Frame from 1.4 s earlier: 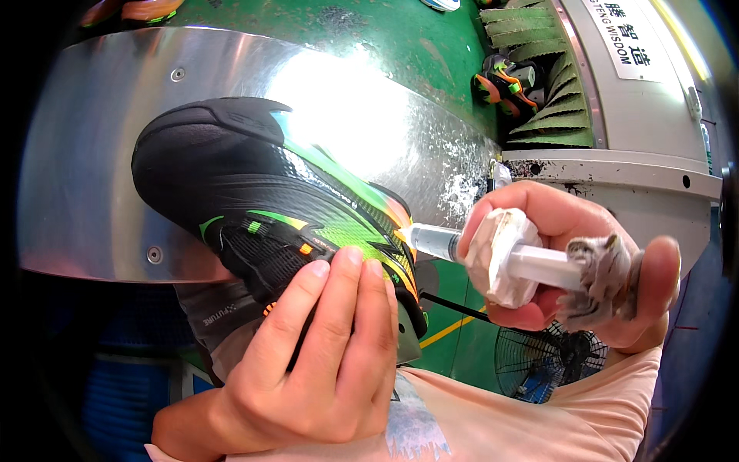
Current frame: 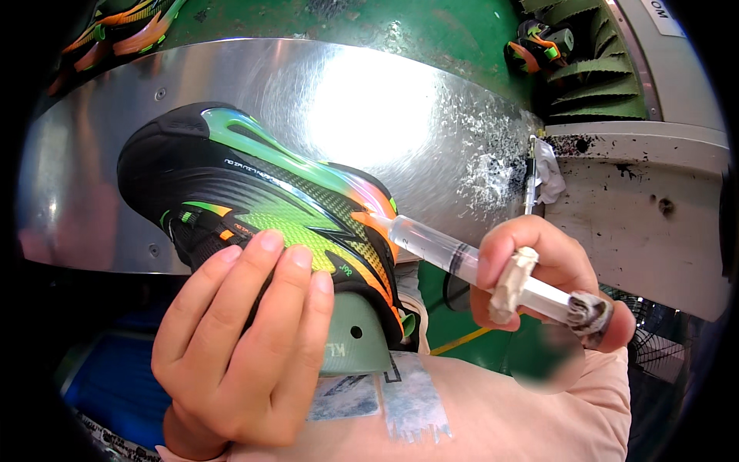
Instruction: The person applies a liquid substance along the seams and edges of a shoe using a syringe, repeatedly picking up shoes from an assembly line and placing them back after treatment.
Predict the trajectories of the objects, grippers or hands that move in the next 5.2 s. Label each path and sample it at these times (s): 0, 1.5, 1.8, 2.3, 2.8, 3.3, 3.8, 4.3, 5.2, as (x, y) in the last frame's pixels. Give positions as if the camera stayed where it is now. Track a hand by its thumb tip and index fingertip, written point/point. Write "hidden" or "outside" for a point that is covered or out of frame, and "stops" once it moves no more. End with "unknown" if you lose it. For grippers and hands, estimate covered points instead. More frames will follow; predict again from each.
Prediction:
black, green and orange sneaker: (266, 214) (328, 159) (295, 163) (246, 209) (246, 197) (238, 215) (226, 220) (220, 219) (354, 6)
clear syringe with taped grip: (502, 281) (475, 252) (455, 270) (492, 207) (375, 227) (407, 157) (459, 189) (483, 167) (440, 197)
left hand: (300, 310)/(305, 280) (269, 148)/(302, 32) (271, 109)/(262, 29) (196, 288)/(183, 300) (211, 285)/(212, 301) (200, 293)/(192, 313) (204, 290)/(171, 292) (176, 269)/(140, 202) outside
right hand: (652, 324)/(451, 260) (574, 298)/(402, 230) (548, 353)/(441, 229) (454, 372)/(492, 164) (349, 362)/(335, 214) (390, 251)/(402, 118) (410, 247)/(458, 165) (435, 197)/(488, 141) (385, 258)/(437, 183)

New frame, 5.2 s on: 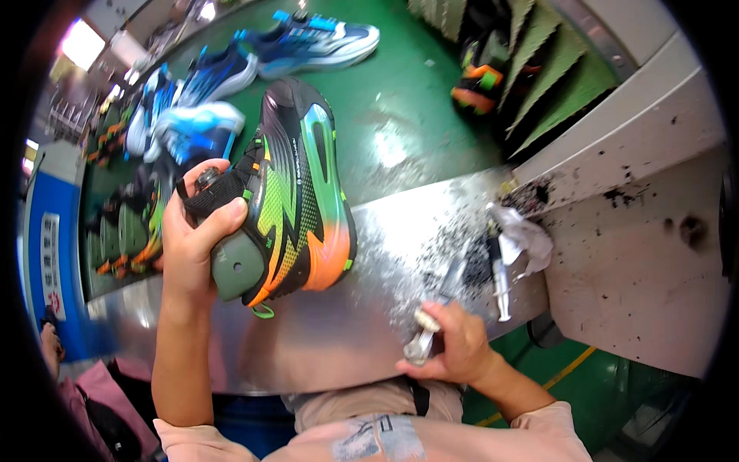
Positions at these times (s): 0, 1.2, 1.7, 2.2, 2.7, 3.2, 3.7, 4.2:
black, green and orange sneaker: (289, 196) (183, 235) (236, 348) (243, 369) (249, 379) (256, 366) (255, 367) (259, 376)
clear syringe with taped grip: (436, 310) (448, 295) (413, 317) (439, 347) (448, 396) (263, 373) (300, 391) (398, 404)
left hand: (241, 200)/(227, 161) (159, 226)/(153, 214) (243, 429)/(145, 343) (239, 403)/(233, 385) (279, 419)/(278, 412) (307, 422)/(311, 415) (303, 425)/(305, 421) (292, 430)/(299, 428)
right hand: (397, 365)/(426, 303) (419, 341)/(447, 282) (387, 351)/(419, 291) (415, 394)/(429, 342) outside/(449, 367) (313, 419)/(238, 356) outside/(268, 380) (547, 430)/(373, 399)

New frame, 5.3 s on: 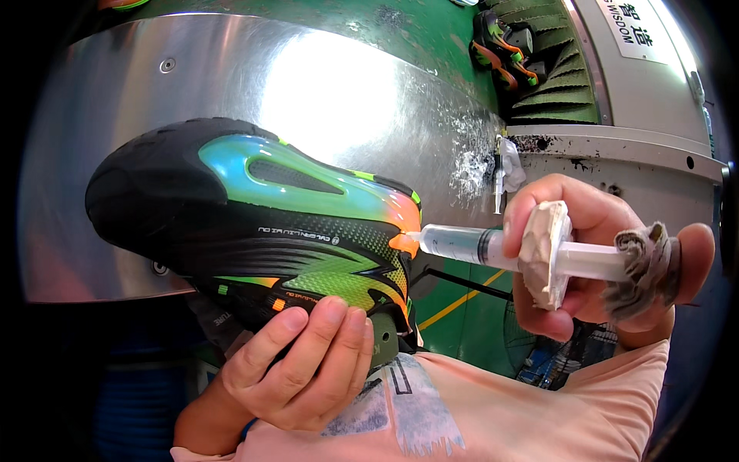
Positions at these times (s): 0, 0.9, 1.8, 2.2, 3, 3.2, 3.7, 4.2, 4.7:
black, green and orange sneaker: (266, 225) (279, 201) (313, 192) (397, 132) (346, 139) (268, 175) (277, 173) (286, 177) (265, 199)
clear syringe with taped grip: (537, 254) (550, 246) (515, 220) (529, 166) (557, 137) (486, 136) (442, 119) (448, 117) (485, 148)
left hand: (338, 342)/(355, 329) (371, 321)/(384, 308) (367, 337)/(328, 294) (326, 206)/(391, 94) (284, 237)/(350, 174) (232, 294)/(275, 284) (292, 292)/(314, 298) (303, 295)/(323, 305) (261, 308)/(282, 316)
right hand: (655, 277)/(503, 232) (697, 198)/(501, 218) (601, 242)/(504, 235) (558, 236)/(462, 196) (534, 192)/(461, 119) (406, 191)/(420, 104) (360, 184)/(389, 86) (373, 184)/(391, 85) (427, 207)/(444, 139)

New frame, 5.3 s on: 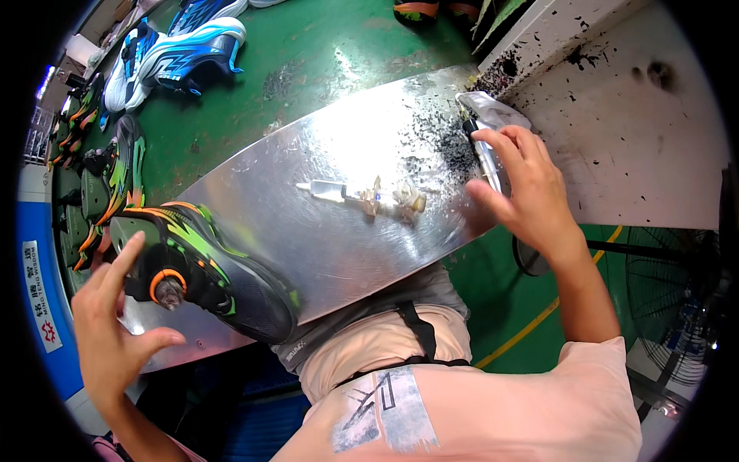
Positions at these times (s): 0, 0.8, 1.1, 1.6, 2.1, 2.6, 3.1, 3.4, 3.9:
black, green and orange sneaker: (208, 268) (301, 309) (312, 309) (285, 302) (286, 304) (297, 322) (278, 318) (253, 316) (213, 317)
syringe with black liquid: (483, 156) (532, 184) (529, 144) (182, 263) (176, 288) (251, 336) (327, 333) (307, 284) (292, 240)
left hand: (173, 311)/(143, 236) (244, 367)/(245, 358) (267, 367)/(271, 365) (276, 365)/(276, 359) (285, 366)/(283, 366) (259, 391)/(255, 390) (219, 375)/(192, 362) (201, 351)/(152, 324) (185, 355)/(135, 317)
right hand: (466, 190)/(471, 142) (565, 182)/(550, 167) (673, 280)/(585, 115) (82, 134)/(160, 253) (68, 228)/(190, 275) (135, 420)/(278, 350) outside/(377, 354) (489, 263)/(379, 286) (416, 270)/(326, 275)

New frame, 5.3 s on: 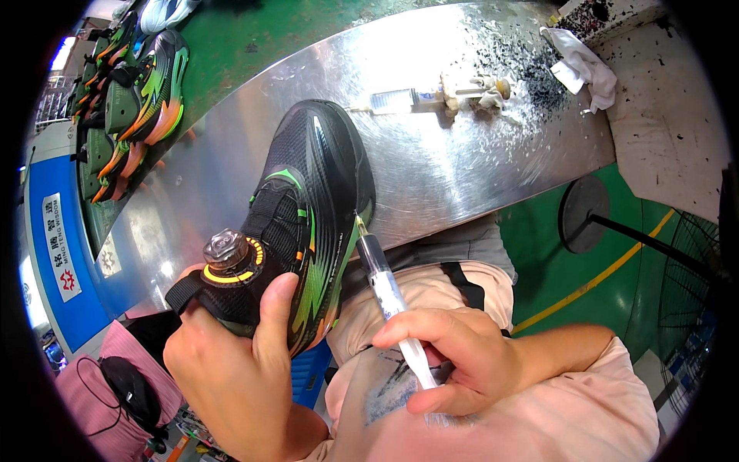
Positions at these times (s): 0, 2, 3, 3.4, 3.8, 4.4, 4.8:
black, green and orange sneaker: (300, 225) (161, 107) (189, 142) (222, 183) (303, 229) (314, 227) (306, 238)
syringe with black liquid: (390, 303) (481, 157) (541, 108) (561, 78) (600, 50) (248, 169) (217, 212)
left hand: (275, 284)/(226, 294) outside (148, 157)/(145, 162) (211, 216)/(172, 186) (302, 274)/(299, 276) (352, 292)/(357, 289) (345, 302)/(349, 297)
right hand: (399, 408)/(378, 327) (463, 241)/(467, 176) (574, 138)/(538, 104) (575, 83)/(551, 77) (655, 44)/(601, 45) outside/(236, 151) (75, 142)/(240, 187)

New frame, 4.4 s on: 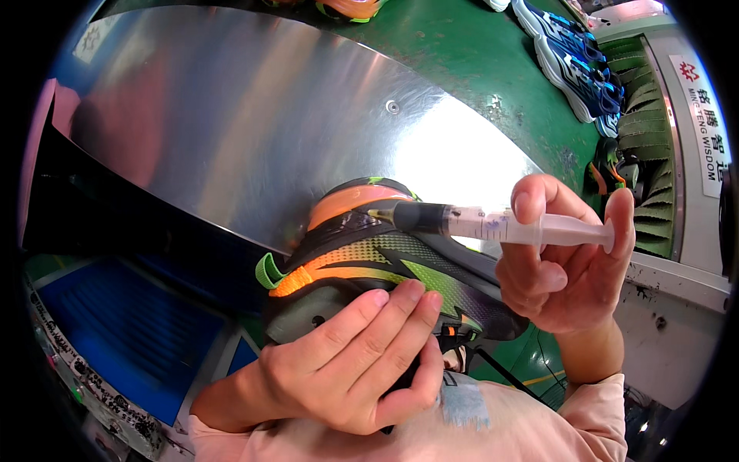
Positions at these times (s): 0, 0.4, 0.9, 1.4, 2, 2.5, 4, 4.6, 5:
black, green and orange sneaker: (387, 266) (371, 268) (359, 266) (357, 271) (362, 265) (334, 229) (388, 250) (345, 230) (319, 212)
syringe with black liquid: (491, 224) (488, 249) (495, 279) (520, 316) (534, 325) (496, 293) (468, 322) (527, 313) (540, 277)
left hand: (407, 349)/(413, 349) (402, 357)/(409, 354) (374, 360)/(385, 361) (353, 355)/(362, 355) (319, 310)/(327, 304) (267, 267)/(272, 161) (378, 265)/(335, 226) (301, 206)/(274, 151) (183, 282)/(198, 126)
right hand: (639, 167)/(511, 212) (671, 210)/(496, 241) (661, 274)/(511, 279) (657, 325)/(531, 320) (642, 350)/(545, 332) (569, 314)/(480, 294) (454, 402)/(444, 331) (491, 368)/(507, 312) (517, 295)/(540, 263)

